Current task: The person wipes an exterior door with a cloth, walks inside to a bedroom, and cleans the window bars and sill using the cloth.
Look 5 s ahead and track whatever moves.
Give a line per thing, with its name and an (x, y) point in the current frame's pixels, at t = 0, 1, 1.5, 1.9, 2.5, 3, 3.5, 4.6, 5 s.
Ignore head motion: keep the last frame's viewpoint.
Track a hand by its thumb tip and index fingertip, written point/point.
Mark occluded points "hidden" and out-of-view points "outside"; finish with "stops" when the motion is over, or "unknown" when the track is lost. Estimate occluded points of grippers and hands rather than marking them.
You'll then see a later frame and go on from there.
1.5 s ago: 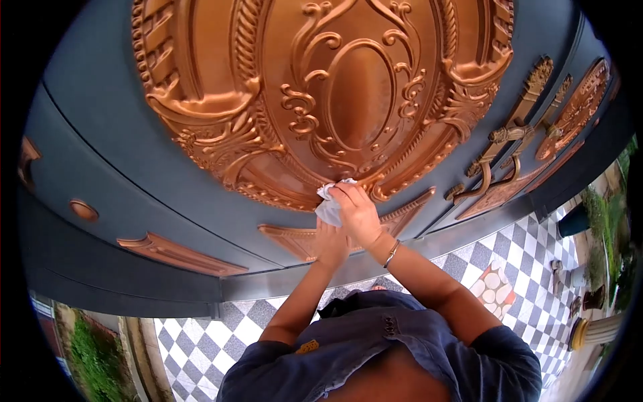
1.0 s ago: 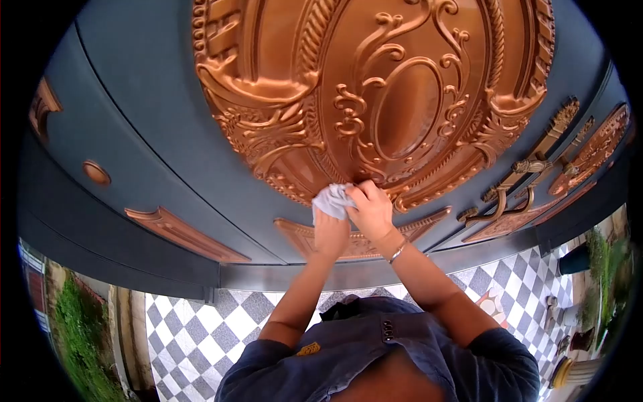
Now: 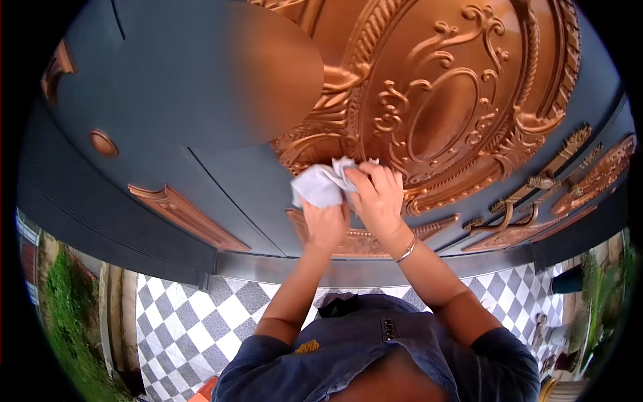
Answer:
white cleaning cloth: (321, 184) (467, 216) (521, 229) (500, 281) (517, 312) (549, 257) (550, 230) (498, 171) (487, 137)
dark grey door leaf with copper ornaments: (588, 189) (588, 189) (588, 189) (590, 189) (562, 195) (577, 176) (573, 156) (553, 129) (547, 123)
left hand: (343, 198)/(340, 176) (454, 240)/(464, 222) (519, 240)/(513, 225) (501, 272)/(496, 265) (525, 308)/(517, 302) (556, 255)/(545, 250) (552, 218)/(547, 221) (499, 165)/(493, 169) (491, 131)/(485, 135)
right hand: (354, 186)/(351, 172) (478, 215)/(476, 209) (530, 243)/(526, 227) (578, 201)/(582, 189) (556, 184)/(557, 188) (550, 171)/(549, 167) (541, 142)/(542, 140) (530, 120)/(535, 124) (528, 118)/(534, 121)

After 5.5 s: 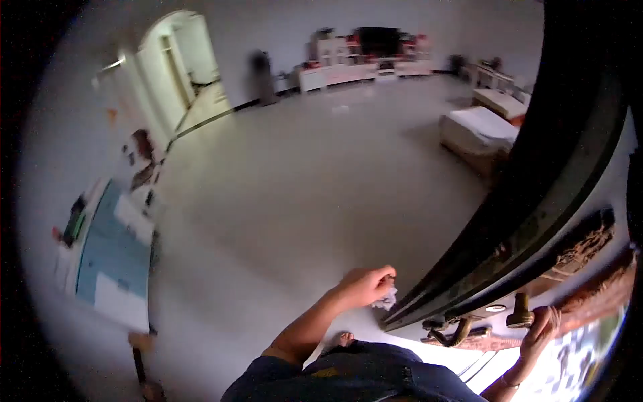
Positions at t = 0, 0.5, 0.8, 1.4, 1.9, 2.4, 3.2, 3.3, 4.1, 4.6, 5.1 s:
white cleaning cloth: (386, 296) (440, 231) (480, 228) (511, 256) (518, 287) (518, 317) (514, 328) (514, 332) (354, 248) (308, 220) (301, 226)
dark grey door leaf with copper ornaments: (553, 276) (566, 268) (582, 282) (585, 289) (582, 266) (576, 271) (568, 281) (567, 283) (564, 262) (564, 262) hidden
left hand: (393, 285)/(392, 277) (452, 216)/(448, 221) (500, 220)/(508, 204) (527, 257)/(552, 248) (524, 314)/(552, 299) (532, 344)/(554, 332) (520, 360)/(548, 346) (521, 364)/(549, 350) (461, 306)/(481, 294) (313, 242)/(312, 234) (294, 221)/(290, 220)
right hand: (544, 312)/(536, 318) (544, 308)/(537, 318) (542, 320)/(544, 318) (490, 351)/(480, 360) (526, 311)/(541, 316) (535, 317)/(543, 331) (532, 370)/(532, 384) (533, 372)/(534, 386) (540, 378)/(542, 388) (500, 227)/(507, 231) (378, 155)/(381, 156)

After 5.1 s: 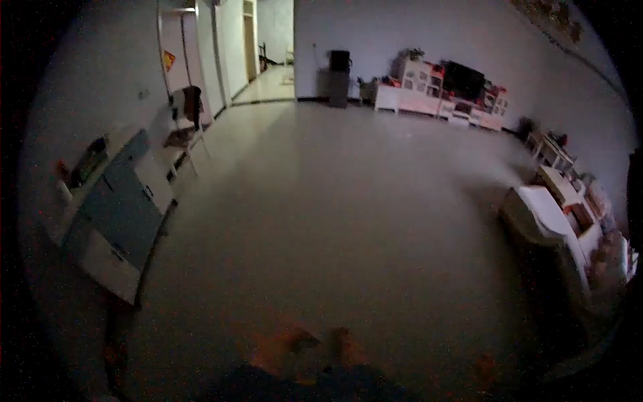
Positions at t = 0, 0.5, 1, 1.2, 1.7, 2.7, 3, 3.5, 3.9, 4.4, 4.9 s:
white cleaning cloth: (304, 342) (262, 292) (234, 252) (243, 205) (229, 194) (227, 136) (223, 133) (219, 118) (212, 116) (193, 123) (177, 130)
left hand: (298, 333)/(292, 325) (260, 306)/(255, 305) (238, 245)/(235, 247) (243, 198)/(242, 200) (228, 194)/(227, 198) (227, 135)/(226, 137) (222, 132)/(222, 133) (217, 117)/(217, 118) (209, 116)/(209, 117) (196, 123)/(197, 124) (175, 130)/(174, 132)
right hand: (468, 332)/(470, 329) (355, 206)/(354, 207) (306, 206)/(307, 209) (325, 183)/(324, 186) (280, 154)/(282, 155) (277, 125)/(279, 127) (249, 110)/(250, 111) (246, 106)/(246, 106) (235, 102)/(236, 101) (201, 109)/(202, 111) (181, 115)/(182, 116)

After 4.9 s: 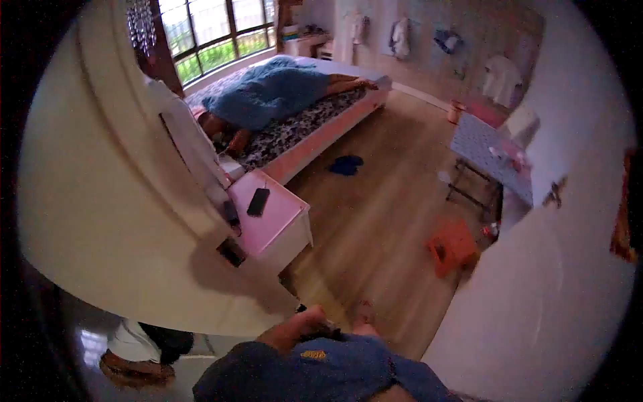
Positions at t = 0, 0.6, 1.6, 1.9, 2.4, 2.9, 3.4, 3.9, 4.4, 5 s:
white cleaning cloth: (328, 327) (324, 264) (365, 154) (370, 140) (409, 75) (418, 71) (411, 60) (400, 53) (380, 50) (358, 45)
left hand: (321, 322)/(323, 317) (319, 262)/(316, 263) (362, 153)/(360, 155) (370, 138)/(369, 140) (408, 72)/(410, 75) (418, 66)/(418, 68) (410, 58)/(408, 61) (397, 51)/(396, 52) (377, 46)/(377, 47) (355, 40)/(355, 41)
right hand: (405, 351)/(403, 353) (414, 229)/(413, 231) (427, 149)/(428, 153) (420, 138)/(420, 140) (435, 107)/(434, 108) (423, 74)/(422, 76) (414, 59)/(413, 60) (402, 52)/(402, 53) (386, 52)/(385, 53) (362, 47)/(362, 48)

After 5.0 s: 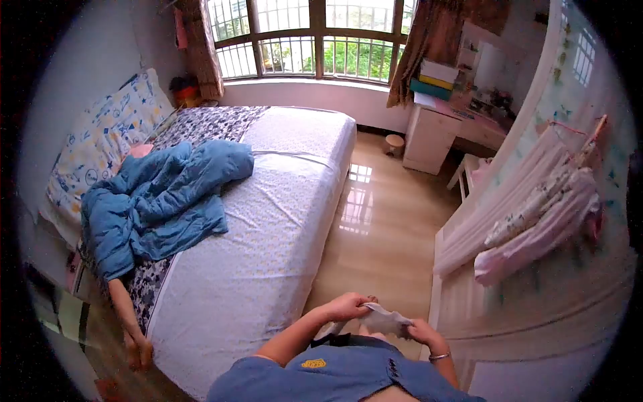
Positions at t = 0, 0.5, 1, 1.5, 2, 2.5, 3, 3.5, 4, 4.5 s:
white cleaning cloth: (382, 320) (408, 223) (408, 153) (407, 121) (397, 104) (377, 84) (373, 82) (368, 78) (365, 76) (361, 79)
left hand: (370, 311)/(372, 309) (401, 215)/(399, 220) (402, 141)/(401, 147) (403, 110)/(402, 115) (395, 97)/(395, 101) (377, 78)/(377, 81) (371, 76)/(373, 79) (367, 75)/(369, 77) (364, 75)/(366, 78) (359, 75)/(361, 77)
right hand: (408, 328)/(404, 331) (424, 235)/(422, 239) (413, 165)/(412, 170) (416, 129)/(414, 132) (401, 107)/(401, 111) (379, 87)/(381, 91) (374, 87)/(375, 91) (368, 79)/(368, 83) (366, 75)/(366, 78) (364, 81)/(365, 83)

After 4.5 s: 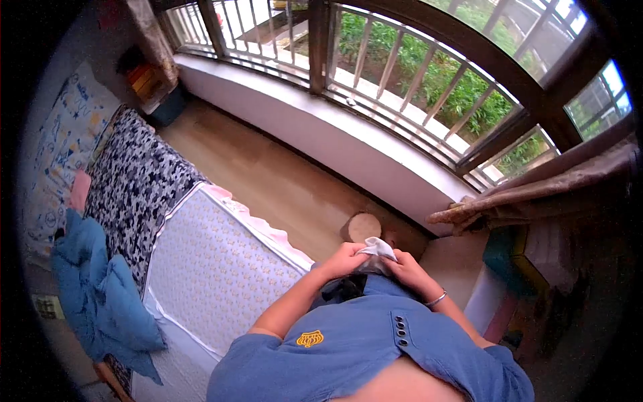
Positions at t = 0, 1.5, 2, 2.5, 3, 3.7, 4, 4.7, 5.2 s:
white cleaning cloth: (376, 252) (414, 145) (406, 140) (383, 155) (333, 160) (283, 176) (280, 184) (268, 178) (278, 181)
left hand: (372, 254)/(375, 258) (413, 135)/(416, 139) (384, 117)/(391, 115) (367, 152)/(354, 145) (322, 158)/(323, 159) (275, 181)/(276, 185) (272, 190)/(270, 192) (271, 192)/(269, 189) (282, 196)/(280, 194)
right hand: (382, 261)/(383, 262) (433, 144)/(428, 142) (423, 138)/(420, 143) (403, 140)/(392, 131) (352, 153)/(354, 153) (294, 166)/(297, 167) (292, 178)/(293, 179) (277, 177)/(272, 178) (287, 177)/(282, 177)

